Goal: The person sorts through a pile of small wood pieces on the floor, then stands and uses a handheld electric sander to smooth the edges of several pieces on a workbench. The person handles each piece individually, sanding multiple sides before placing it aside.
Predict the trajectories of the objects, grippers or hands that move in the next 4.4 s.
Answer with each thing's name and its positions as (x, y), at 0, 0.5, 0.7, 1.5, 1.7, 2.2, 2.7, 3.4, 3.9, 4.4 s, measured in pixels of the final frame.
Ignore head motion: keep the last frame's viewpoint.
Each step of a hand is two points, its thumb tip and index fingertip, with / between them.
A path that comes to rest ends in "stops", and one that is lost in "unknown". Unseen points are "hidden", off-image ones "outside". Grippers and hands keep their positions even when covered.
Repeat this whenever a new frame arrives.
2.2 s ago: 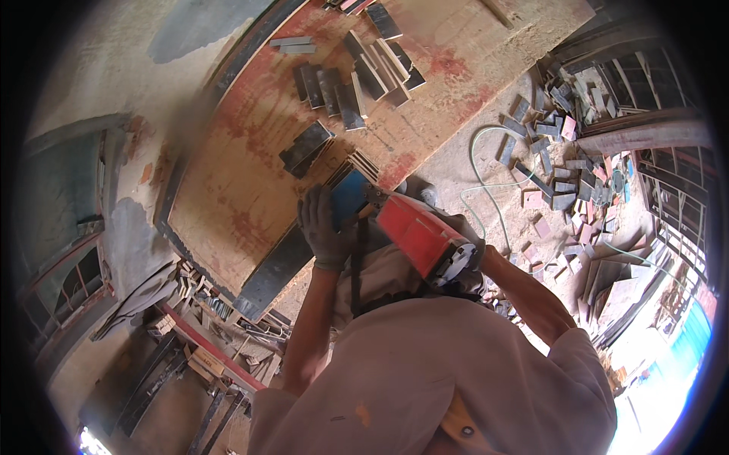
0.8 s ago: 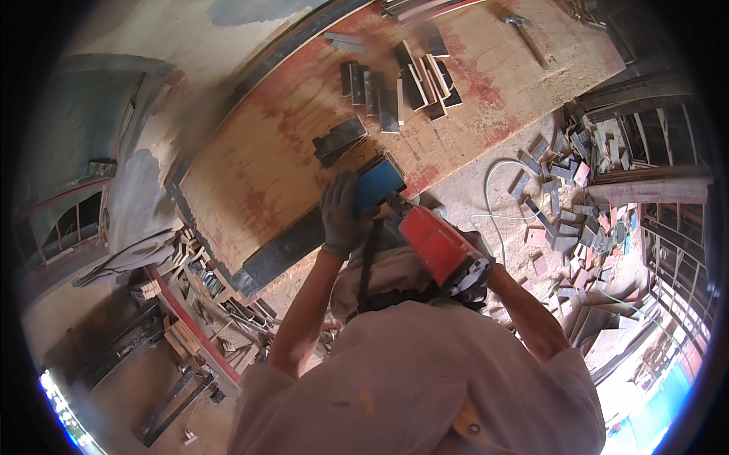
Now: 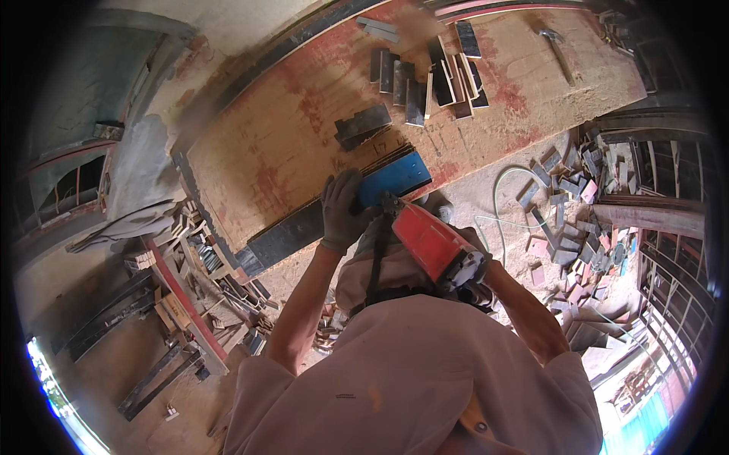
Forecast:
red pneumatic nail gun: (434, 242) (464, 247) (502, 246) (505, 267) (505, 265) (504, 252) (497, 249) (469, 240) (457, 230) (448, 243)
short blue plywood piece: (392, 180) (387, 182) (323, 153) (283, 122) (299, 114) stops
long black plywood strip: (319, 221) (314, 219) (292, 197) (258, 165) (271, 159) stops
short black plywood piece: (363, 124) (363, 124) (363, 124) (363, 124) (363, 124) (379, 164) (389, 178) stops
left hand: (378, 208)/(360, 174) (375, 212)/(353, 169) (321, 200)/(314, 162) (283, 146)/(269, 120) (351, 146)/(333, 106) (377, 185)/(361, 149) (395, 200)/(375, 160) (393, 199)/(378, 160) (393, 198)/(379, 161) (382, 205)/(362, 166)
right hand: (439, 255)/(430, 221) (466, 261)/(461, 236) (491, 270)/(493, 249) (492, 295)/(497, 281) (492, 287)/(496, 274) (493, 280)/(495, 269) (485, 282)/(492, 262) (478, 248)/(471, 230) (462, 244)/(456, 221) (457, 248)/(446, 223)

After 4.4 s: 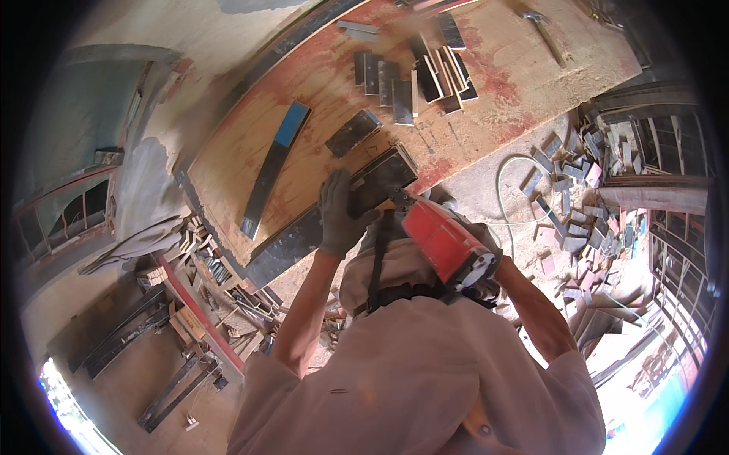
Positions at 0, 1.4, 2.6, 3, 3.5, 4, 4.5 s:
red pneumatic nail gun: (443, 242) (520, 249) (432, 246) (440, 243) (450, 252) (440, 240) (515, 241)
short black plywood piece: (382, 182) (292, 126) (392, 182) (392, 181) (391, 181) (389, 181) (308, 143)
long black plywood strip: (316, 227) (255, 184) (325, 228) (323, 228) (323, 228) (323, 228) (272, 204)
left hand: (375, 210)/(351, 173) (296, 160)/(271, 132) (378, 212)/(349, 170) (377, 206)/(351, 170) (376, 206)/(349, 171) (371, 203)/(353, 169) (318, 184)/(281, 146)
right hand: (452, 247)/(441, 223) (503, 280)/(503, 264) (441, 254)/(431, 229) (452, 252)/(443, 233) (455, 252)/(446, 235) (453, 257)/(447, 240) (503, 264)/(505, 245)

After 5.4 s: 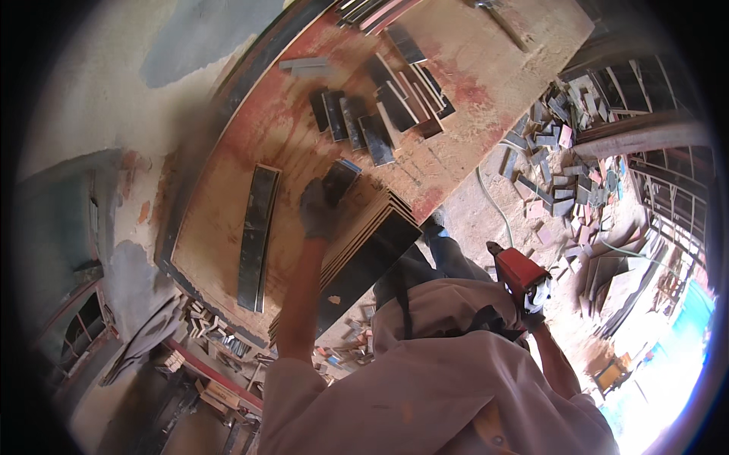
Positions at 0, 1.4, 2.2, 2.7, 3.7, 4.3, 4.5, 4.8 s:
red pneumatic nail gun: (521, 274) (497, 264) (457, 259) (465, 258) (560, 210) (437, 285) (432, 285) (441, 281)
short black plywood piece: (337, 182) (393, 241) (391, 239) (393, 239) (387, 250) stops
left hand: (347, 203)/(317, 174) (400, 258)/(362, 229) (391, 256)/(368, 228) (394, 253)/(368, 226) (390, 266)/(352, 243) (380, 267)/(349, 245) stops
right hand: (508, 315)/(514, 295) (501, 290)/(507, 262) (463, 279)/(452, 250) (478, 273)/(467, 258) (540, 252)/(535, 255) (449, 299)/(438, 271) (441, 300)/(427, 270) (449, 300)/(436, 275)

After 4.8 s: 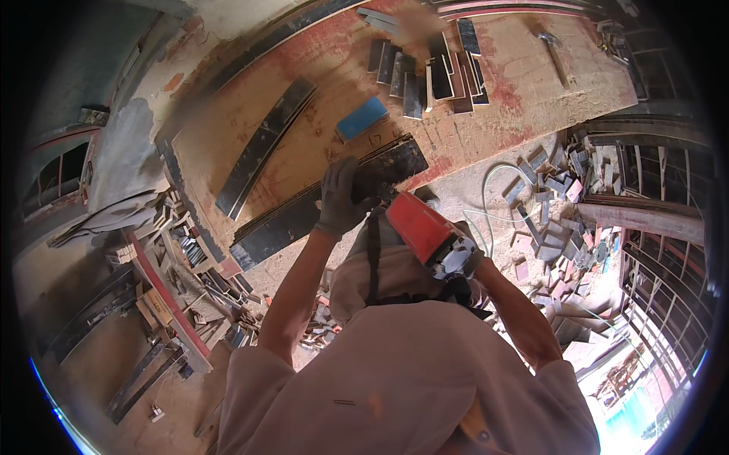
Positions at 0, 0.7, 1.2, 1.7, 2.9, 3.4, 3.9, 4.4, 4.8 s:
red pneumatic nail gun: (426, 231) (464, 211) (503, 245) (499, 289) (488, 254) (475, 243) (469, 236) (446, 218) (445, 222)
short black plywood piece: (390, 169) (388, 169) (294, 116) (294, 103) (288, 97) stops
long black plywood strip with a chip mark: (316, 215) (315, 212) (239, 177) (259, 141) stops
short blue plywood piece: (362, 118) (362, 118) (362, 118) (362, 118) (392, 166) (392, 167) (391, 165) stops
left hand: (374, 199)/(355, 159) (377, 200)/(353, 158) (293, 151)/(268, 115) (292, 130)/(273, 105) (395, 187)/(372, 149) (388, 185)/(372, 154) stops
right hand: (428, 254)/(424, 223) (463, 245)/(460, 224) (482, 276)/(483, 265) (475, 306)/(479, 299) (473, 280)/(478, 267) (464, 272)/(473, 257) (468, 255)/(470, 231) (455, 220)/(449, 195) (449, 233)/(445, 210)

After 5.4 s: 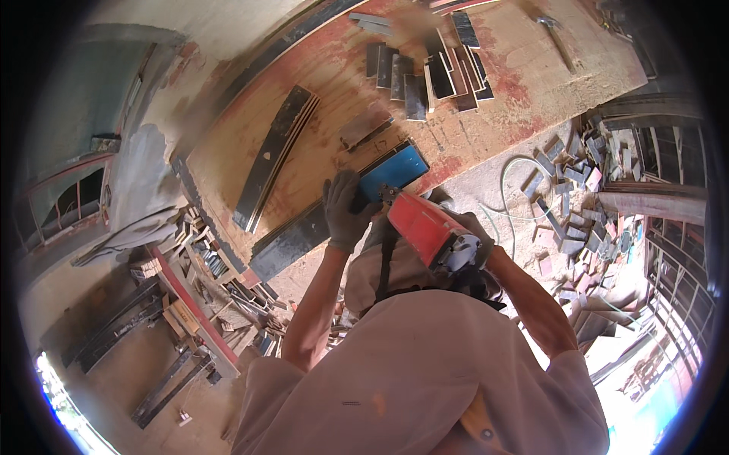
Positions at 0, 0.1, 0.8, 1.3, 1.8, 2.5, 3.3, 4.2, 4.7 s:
red pneumatic nail gun: (427, 227) (422, 226) (506, 232) (517, 258) (510, 258) (494, 248) (480, 234) (458, 215) (426, 223)
short blue plywood piece: (392, 173) (392, 172) (308, 129) (295, 109) (287, 107) stops
long black plywood strip: (322, 223) (322, 223) (264, 194) (259, 162) (263, 156) stops
short reddish-brown plywood piece: (364, 124) (364, 124) (364, 124) (364, 124) (368, 123) (398, 170) (400, 168) (400, 165) (392, 168)
left hand: (378, 204)/(358, 174) (377, 204)/(358, 175) (316, 172)/(280, 139) (298, 141)/(272, 118) (373, 145)/(353, 114) (392, 194)/(372, 157) (389, 194)/(370, 159) (393, 191)/(374, 157) (379, 202)/(358, 172)
right hand: (439, 246)/(429, 210) (435, 246)/(425, 209) (499, 266)/(504, 242) (504, 300)/(511, 285) (496, 297)/(500, 287) (484, 275)/(489, 260) (478, 257)/(481, 237) (463, 235)/(459, 210) (441, 240)/(431, 203)

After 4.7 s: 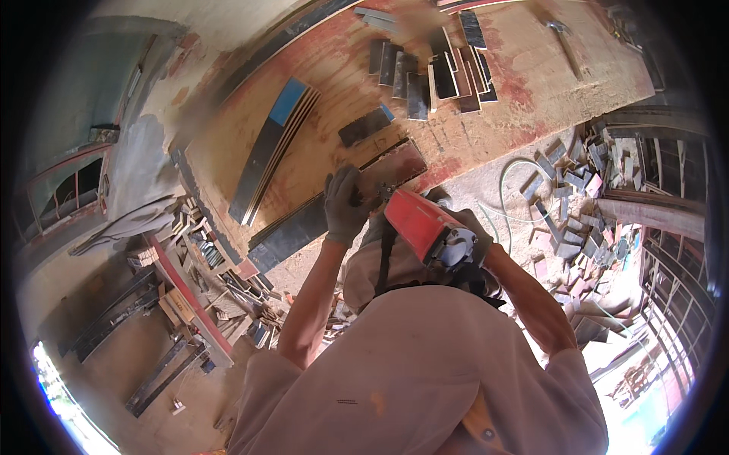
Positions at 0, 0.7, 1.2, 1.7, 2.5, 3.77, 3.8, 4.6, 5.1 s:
red pneumatic nail gun: (423, 225) (469, 231) (502, 237) (491, 244) (485, 254) (469, 233) (467, 232) (456, 214) (421, 225)
short reddish-brown plywood piece: (391, 169) (384, 172) (284, 103) stops
long black plywood strip: (320, 220) (310, 219) (247, 159) (252, 152) (259, 146) stops
short black plywood piece: (363, 126) (363, 126) (363, 126) (363, 126) (386, 164) (392, 169) (392, 169) (397, 166) (388, 175)
left hand: (376, 201)/(356, 170) (374, 206)/(347, 165) (289, 141)/(261, 113) (291, 136)/(263, 113) (381, 182)/(366, 148) (385, 191)/(374, 152) (385, 191)/(375, 152) (389, 190)/(378, 152) (375, 202)/(357, 169)
right hand: (436, 243)/(429, 205) (475, 251)/(470, 241) (496, 268)/(497, 260) (485, 278)/(488, 272) (473, 282)/(482, 264) (468, 257)/(473, 233) (466, 255)/(470, 233) (456, 235)/(450, 214) (434, 243)/(428, 219)

